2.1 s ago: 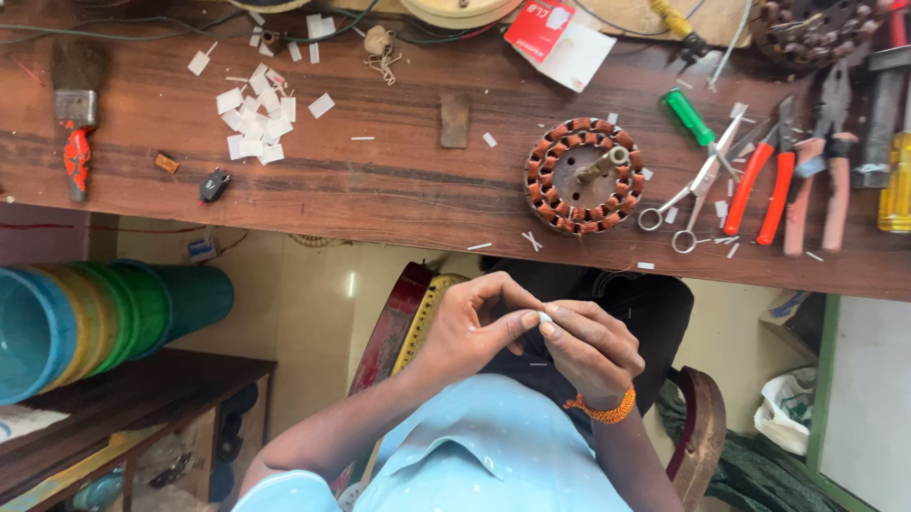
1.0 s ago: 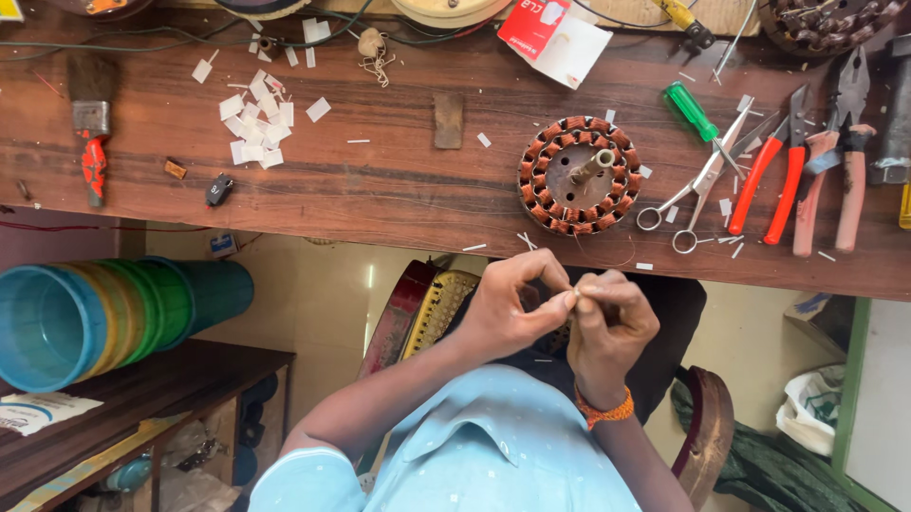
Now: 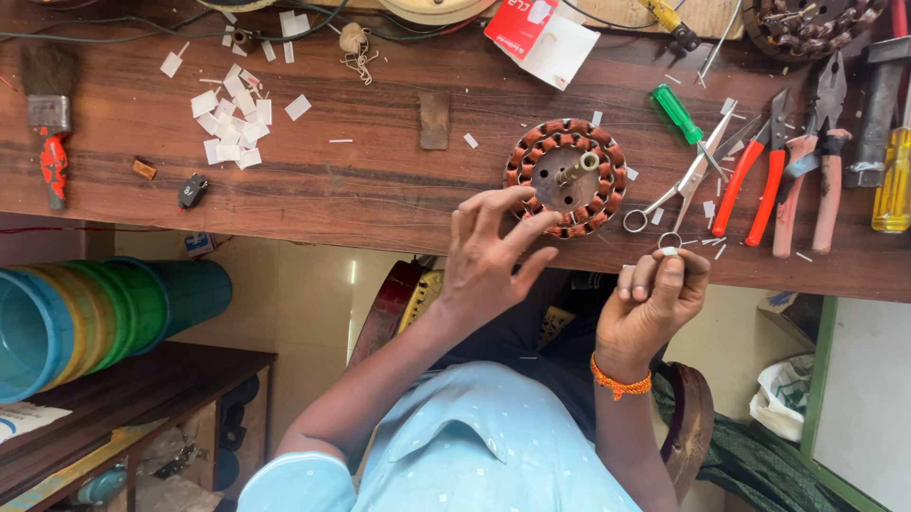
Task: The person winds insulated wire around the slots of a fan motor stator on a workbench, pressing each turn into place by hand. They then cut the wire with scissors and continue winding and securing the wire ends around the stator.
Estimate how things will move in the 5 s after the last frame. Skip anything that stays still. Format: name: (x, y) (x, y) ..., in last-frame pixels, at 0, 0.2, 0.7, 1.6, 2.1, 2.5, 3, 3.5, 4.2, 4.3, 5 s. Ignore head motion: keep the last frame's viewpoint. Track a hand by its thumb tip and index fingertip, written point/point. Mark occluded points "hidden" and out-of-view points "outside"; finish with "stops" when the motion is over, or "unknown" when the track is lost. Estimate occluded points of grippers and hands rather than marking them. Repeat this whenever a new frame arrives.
small folded white paper piece: (669, 252) (659, 253) (651, 255) (605, 247) (582, 238) (582, 243) hidden hidden hidden hidden hidden
left hand: (552, 251)/(552, 215) (575, 248)/(569, 221) (559, 234)/(568, 206) (567, 245)/(573, 231) (554, 254)/(563, 241) (559, 261)/(571, 243) (576, 253)/(589, 237) (582, 242)/(591, 223) (582, 232)/(590, 213) stops
right hand: (675, 263)/(678, 259) (669, 263)/(670, 259) (661, 257)/(664, 252) (613, 251)/(617, 247) (587, 243)/(598, 243) (581, 244)/(594, 246) (578, 246)/(594, 242) (592, 242)/(591, 234) (587, 229)/(602, 219) stops

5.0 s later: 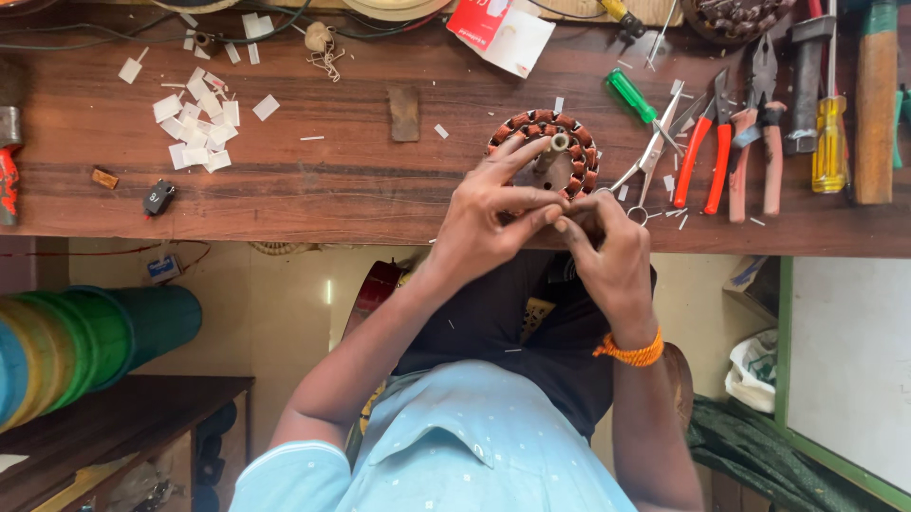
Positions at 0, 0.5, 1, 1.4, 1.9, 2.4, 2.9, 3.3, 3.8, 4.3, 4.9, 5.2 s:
thin copper wire end: hidden (556, 236) (559, 245) (555, 266) hidden hidden hidden hidden hidden hidden hidden hidden
left hand: (555, 214)/(562, 193) (522, 222)/(525, 215) (498, 196)/(501, 192) (551, 237)/(555, 222) (553, 235)/(556, 206) (553, 237)/(557, 222) (552, 237)/(563, 213) (553, 236)/(559, 224) (551, 232)/(562, 217) stops
right hand: (556, 214)/(570, 205) (558, 257)/(562, 255) (579, 288)/(580, 287) (603, 287)/(587, 297) (589, 271)/(581, 286) (601, 267)/(593, 287) (595, 264)/(587, 282) (600, 262)/(591, 276) (607, 264)/(594, 276) (614, 268)/(600, 280) (600, 264)/(588, 276) (602, 265)/(591, 275)

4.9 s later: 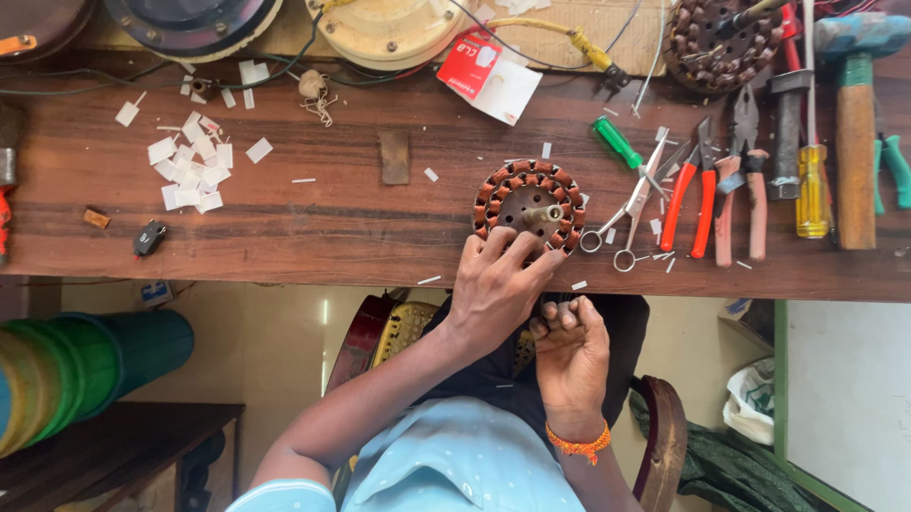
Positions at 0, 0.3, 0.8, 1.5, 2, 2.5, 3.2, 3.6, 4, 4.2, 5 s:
thin copper wire end: hidden hidden hidden hidden hidden (566, 317) (570, 311) (583, 303) (583, 296) stops
left hand: (545, 274)/(558, 251) (546, 275)/(558, 254) (544, 273)/(554, 259) (545, 274)/(556, 258) (552, 273)/(562, 249) (544, 276)/(552, 267) (550, 274)/(562, 246) (553, 277)/(574, 222) (553, 277)/(573, 224) stops
right hand: (590, 302)/(578, 313) (593, 302)/(582, 311) (595, 300)/(584, 310) (593, 304)/(580, 310) (587, 307)/(575, 313) (596, 301)/(597, 297) (575, 274)/(585, 277) (597, 273)/(598, 273) (586, 269)/(585, 269) (585, 268)/(582, 267) (583, 260)/(584, 262)

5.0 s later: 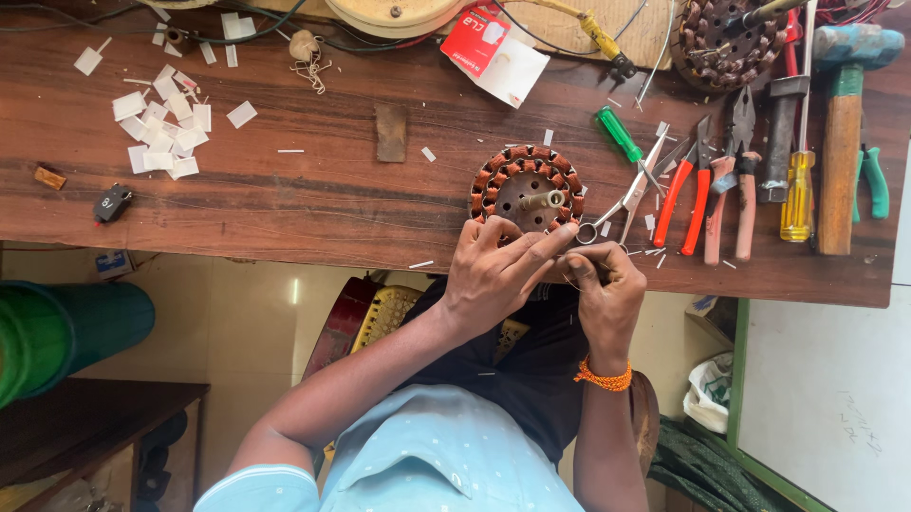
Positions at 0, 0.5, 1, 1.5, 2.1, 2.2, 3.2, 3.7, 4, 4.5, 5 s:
copper-wound fan stator: (527, 199) (527, 199) (527, 198) (525, 196) (521, 194) (519, 195) (520, 184) stops
left hand: (549, 262)/(570, 222) (548, 265)/(561, 237) (548, 265)/(554, 248) (540, 261)/(553, 244) (540, 256)/(545, 250) (534, 256)/(544, 248) (530, 240)/(535, 238) (533, 245)/(543, 238) (536, 261)/(541, 240) (528, 242)/(537, 234) (528, 243)/(525, 241)
right hand: (573, 252)/(573, 253) (566, 255)/(570, 255) (561, 257)/(568, 253) (559, 292)/(567, 273) (557, 305)/(569, 294) (527, 345)/(522, 311) (573, 246)/(579, 224) (571, 260)/(590, 229) (524, 292)/(531, 247) (576, 251)/(591, 216) (552, 270)/(586, 217)

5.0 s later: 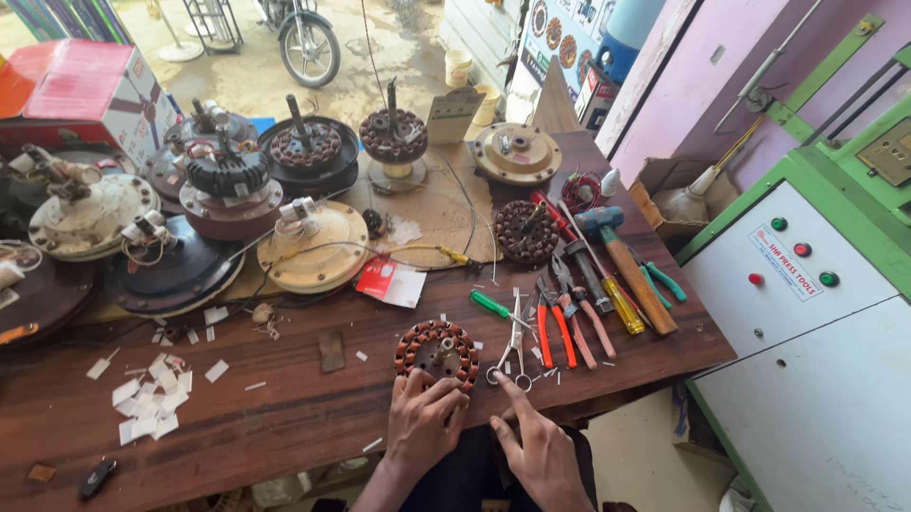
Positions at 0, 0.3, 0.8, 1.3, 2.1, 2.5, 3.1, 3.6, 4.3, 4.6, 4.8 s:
right hand: (492, 422)/(500, 368) (496, 447)/(500, 434) (486, 454)/(498, 432) (496, 469)/(489, 440) (500, 419)/(503, 386) (492, 412)/(494, 386) (496, 415)/(495, 368) (495, 432)/(503, 424) (451, 454)/(441, 424) (504, 439)/(502, 426) (551, 418)/(543, 399)

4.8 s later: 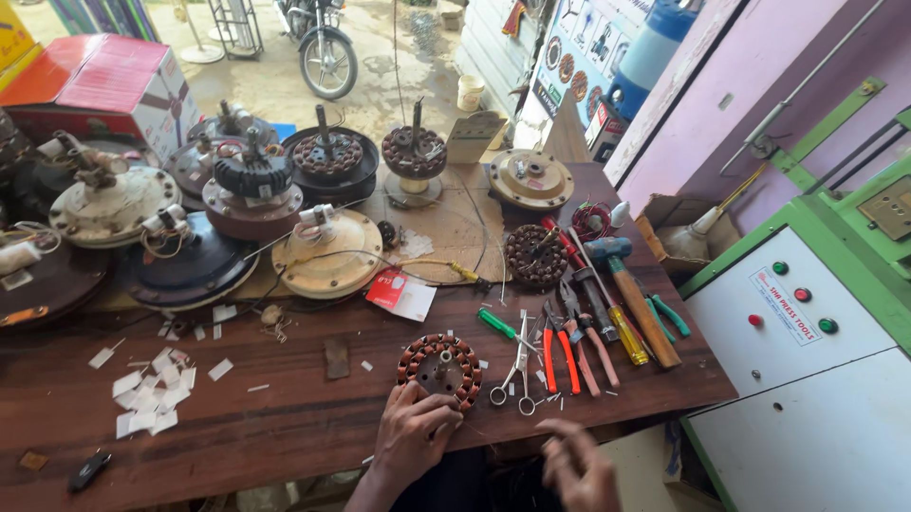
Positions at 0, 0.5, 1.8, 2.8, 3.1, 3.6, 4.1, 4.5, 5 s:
copper-wound fan stator: (438, 374) (437, 373) (438, 369) (409, 367) (404, 373) (433, 373) stops
left hand: (455, 425)/(457, 420) (452, 420)/(456, 415) (456, 418)/(456, 413) (411, 409)/(407, 404) (401, 414)/(401, 412) (420, 415)/(417, 413) (423, 425)/(418, 422) (431, 442)/(427, 439) (426, 446)/(423, 440)
right hand: (549, 444)/(541, 425) (463, 426)/(468, 405) (614, 419)/(609, 412) outside/(553, 509) outside (517, 484)/(513, 475) (470, 410)/(467, 400) (477, 396)/(475, 387) (456, 388)/(458, 369)

